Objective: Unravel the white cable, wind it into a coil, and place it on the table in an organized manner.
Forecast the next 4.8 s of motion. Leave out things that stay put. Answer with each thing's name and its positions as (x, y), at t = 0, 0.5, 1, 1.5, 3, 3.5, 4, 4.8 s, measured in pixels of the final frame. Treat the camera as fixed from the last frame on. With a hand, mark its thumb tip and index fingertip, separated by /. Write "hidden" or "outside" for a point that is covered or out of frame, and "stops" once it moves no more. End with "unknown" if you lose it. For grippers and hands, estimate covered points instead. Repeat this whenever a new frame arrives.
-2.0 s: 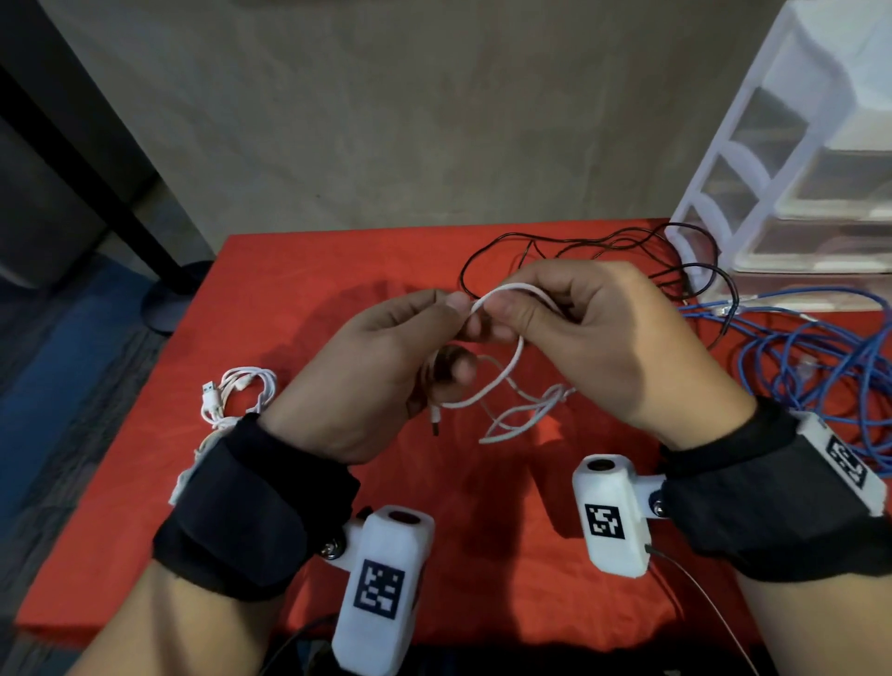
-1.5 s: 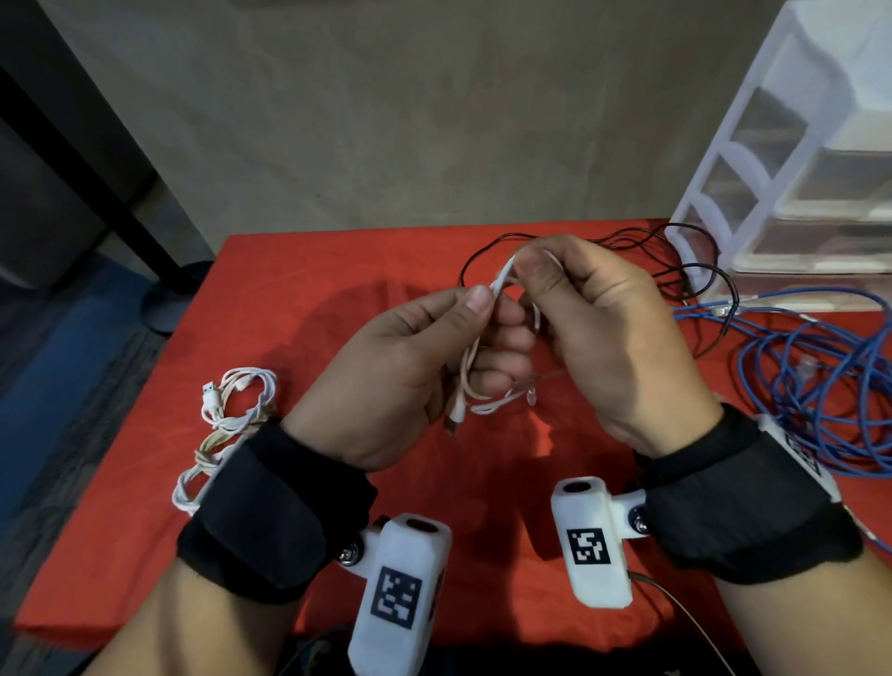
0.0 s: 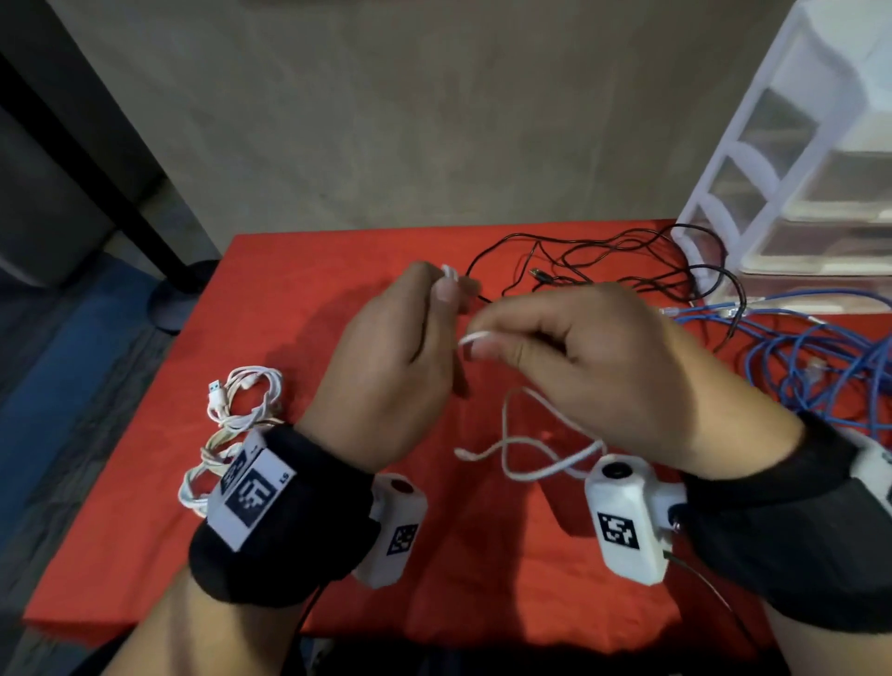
white USB cable: (509, 411) (536, 355) (435, 334) (531, 404) (324, 280) (518, 319) (515, 354) (518, 286)
left hand: (453, 279)/(465, 311) (488, 299)/(501, 346) (310, 224)/(348, 242) (485, 319)/(467, 379) (261, 224)/(297, 234) (488, 298)/(504, 351) (462, 275)/(495, 317) (529, 327)/(544, 322)
right hand: (471, 342)/(471, 359) (526, 263)/(558, 272) (445, 367)/(445, 382) (488, 358)/(489, 377) (503, 390)/(513, 395) (538, 278)/(535, 289) (496, 276)/(503, 321) (574, 225)/(557, 274)

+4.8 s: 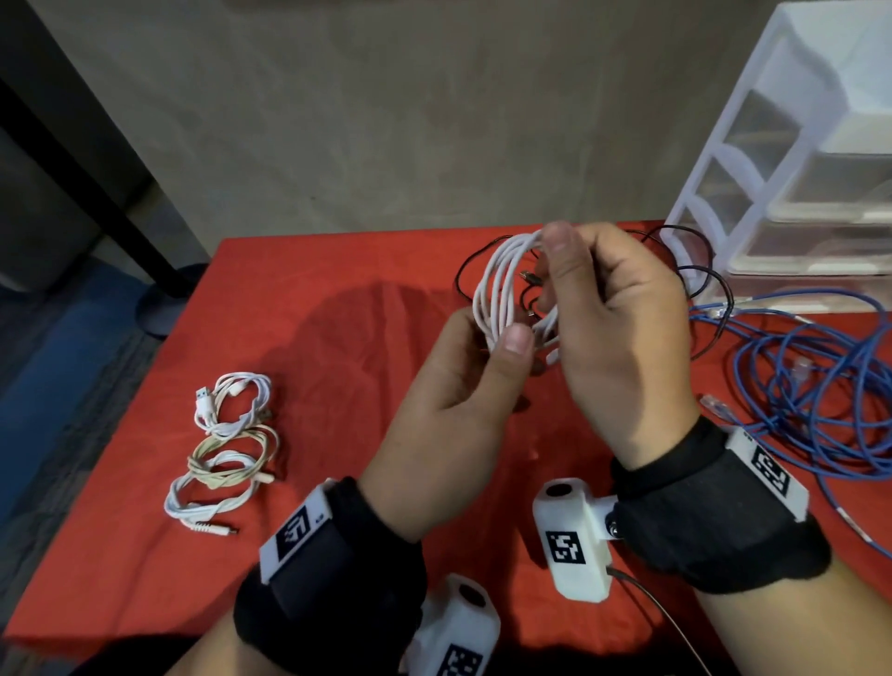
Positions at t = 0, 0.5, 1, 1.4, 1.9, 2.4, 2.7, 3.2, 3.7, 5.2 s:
white USB cable: (505, 290) (459, 305) (518, 341) (501, 332) (439, 311) (491, 320) (471, 296) (472, 287) (483, 412) (448, 318)
left hand: (515, 331)/(531, 325) (410, 293)/(422, 344) (478, 326)/(485, 377) (463, 321)/(445, 356) (403, 290)/(392, 335) (442, 297)/(449, 352) (415, 283)/(436, 331) (438, 291)/(449, 340) (483, 318)/(484, 320) (394, 256)/(422, 271)
right hand: (559, 228)/(543, 277) (526, 305)/(520, 336) (541, 251)/(522, 277) (512, 268)/(471, 313) (542, 310)/(518, 311) (540, 273)/(527, 264) (532, 271)/(507, 282) (484, 302)/(463, 312) (485, 358)/(491, 371) (464, 325)/(463, 299)

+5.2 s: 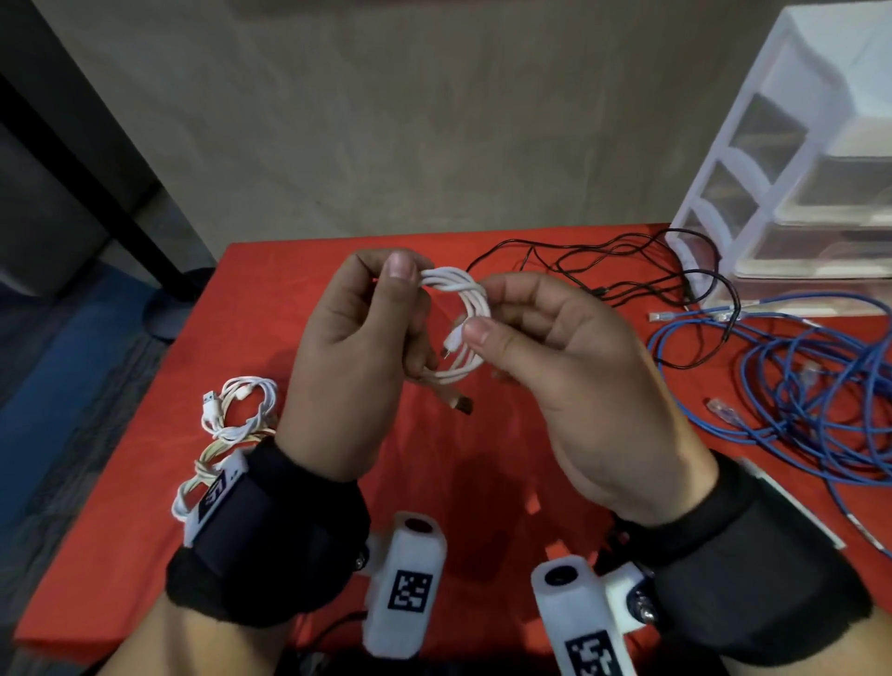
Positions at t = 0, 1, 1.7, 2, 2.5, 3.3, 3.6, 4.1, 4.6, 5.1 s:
white USB cable: (454, 323) (494, 312) (496, 325) (488, 325) (485, 312) (483, 334) (472, 348) (461, 346) (477, 356) (466, 358)
left hand: (400, 262)/(428, 277) (487, 373)/(489, 351) (489, 354)/(476, 352) (471, 342)/(475, 332) (451, 326)/(469, 305) (484, 352)/(486, 322) (507, 365)/(499, 342) (502, 339)/(492, 352) (447, 293)/(494, 310) (464, 312)/(476, 350)
right hand: (470, 330)/(469, 304) (505, 323)/(499, 330) (515, 335)/(503, 345) (512, 312)/(486, 325) (514, 312)/(491, 301) (527, 300)/(510, 293) (508, 313)/(501, 310) (507, 338)/(498, 326) (493, 321)/(488, 325) (511, 314)/(510, 327)

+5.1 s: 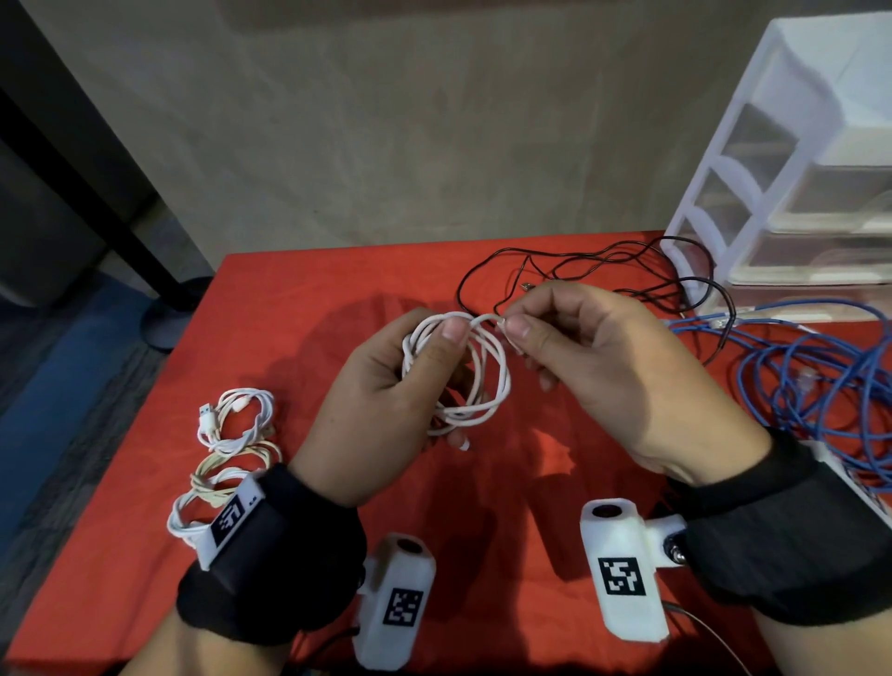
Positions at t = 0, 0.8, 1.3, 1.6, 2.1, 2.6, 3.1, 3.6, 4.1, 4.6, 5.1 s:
white USB cable: (463, 369) (456, 364) (454, 356) (476, 365) (481, 383) (455, 366) (412, 330) (420, 316) (466, 320) (447, 326) (445, 324)
left hand: (460, 324)/(472, 361) (468, 345)/(466, 366) (475, 327)/(468, 341) (464, 324)/(482, 355) (458, 341)/(459, 341) (417, 302)/(398, 334) (358, 294)/(370, 320) (367, 285)/(408, 319) (400, 293)/(426, 320) (458, 314)/(455, 316) (427, 303)/(443, 318)
right hand: (507, 325)/(506, 338) (493, 349)/(497, 351) (496, 352)/(510, 357) (510, 327)/(473, 337) (501, 340)/(493, 372) (492, 320)/(455, 322) (485, 353)/(472, 336) (430, 375)/(442, 346) (466, 335)/(463, 339) (467, 340)/(475, 330) (466, 345)/(464, 316)

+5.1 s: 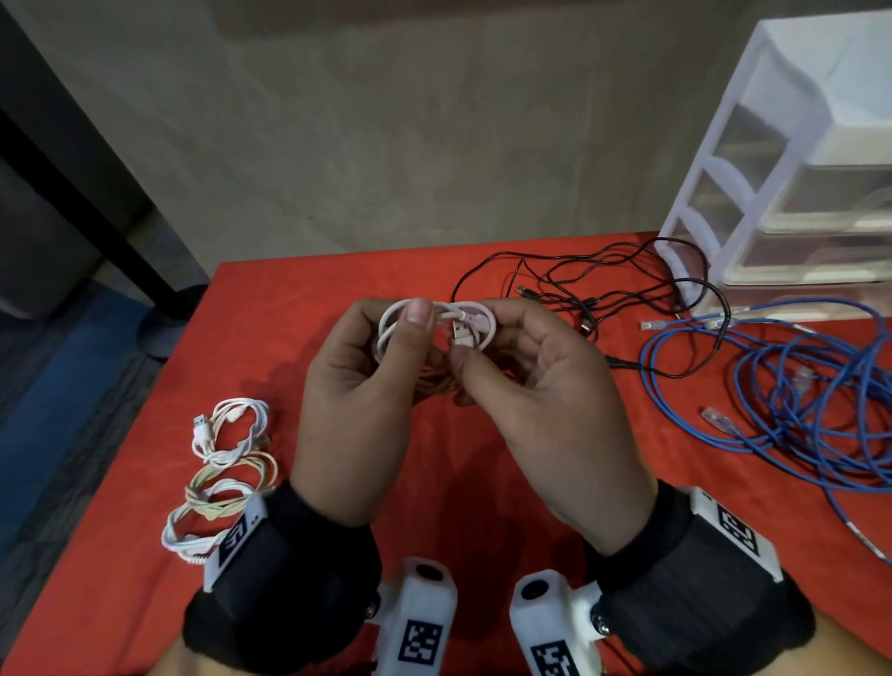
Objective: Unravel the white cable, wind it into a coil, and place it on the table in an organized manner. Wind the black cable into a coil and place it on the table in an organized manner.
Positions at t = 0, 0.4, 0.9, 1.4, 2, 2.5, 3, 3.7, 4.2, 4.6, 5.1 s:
white USB cable: (438, 332) (431, 348) (433, 348) (438, 349) (305, 420) (209, 371) (228, 391) stops
black USB cable: (636, 298) (636, 298) (636, 298) (636, 298) (636, 298) (636, 298) (636, 298) (595, 356) (593, 131) (418, 285) (398, 468)
left hand: (419, 311)/(435, 326) (444, 320)/(438, 326) (422, 317)/(443, 320) (396, 306)/(433, 315) (259, 417)/(263, 401) (182, 370)/(182, 370) (196, 337)/(188, 356) (566, 328)/(564, 317) (412, 192)/(443, 232) (335, 340)/(364, 345) (375, 343)/(395, 369)
right hand: (459, 352)/(456, 323) (464, 348)/(452, 329) (448, 345)/(448, 307) (455, 361)/(456, 312) (322, 414)/(323, 383) (229, 373)/(232, 349) (278, 355)/(296, 359) (569, 330)/(570, 329) (584, 155)/(627, 167) (529, 320)/(529, 333) (471, 446)/(455, 454)

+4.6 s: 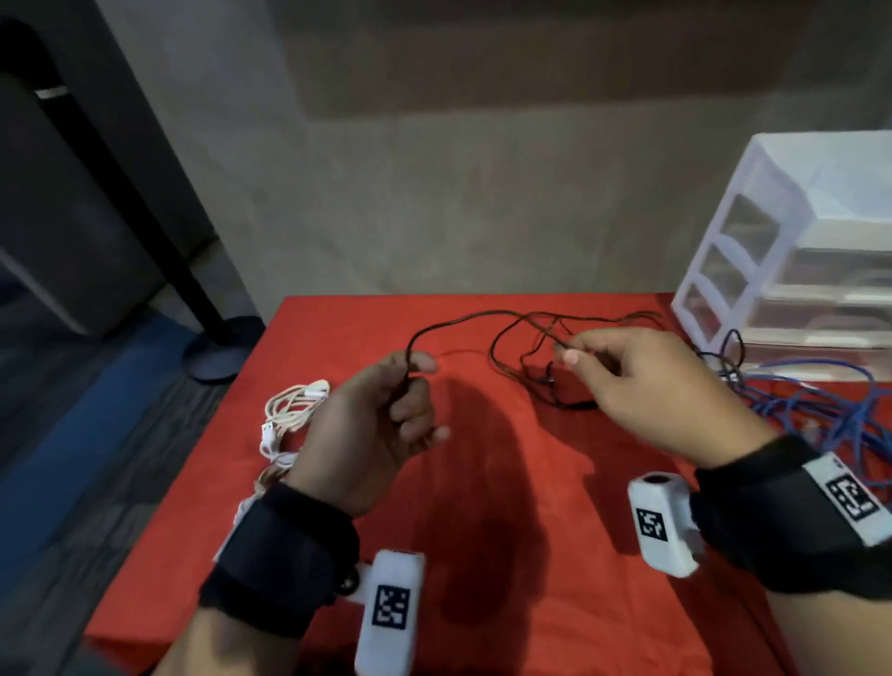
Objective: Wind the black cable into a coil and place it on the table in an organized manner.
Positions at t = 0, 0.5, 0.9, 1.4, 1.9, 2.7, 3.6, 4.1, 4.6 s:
black USB cable: (502, 314) (480, 447) (505, 397) (595, 427) (591, 295) (679, 284) (487, 317) (527, 356) (527, 387)
thin black cable: hidden hidden (543, 357) (543, 357) (470, 367) (474, 484) stops
left hand: (406, 361)/(431, 365) (433, 367)/(450, 389) (456, 387)/(450, 429) (456, 357)/(456, 326) (445, 347)/(445, 368) (450, 333)/(458, 352) (409, 295)/(427, 304) (494, 370)/(528, 397) (503, 369)/(524, 366)
right hand: (563, 356)/(562, 369) (511, 458)/(497, 465) (567, 385)/(574, 388) (583, 331)/(563, 337) (694, 284)/(672, 272) (655, 291)/(638, 318) (525, 382)/(542, 405) (529, 362)/(531, 349) (542, 339)/(535, 361)

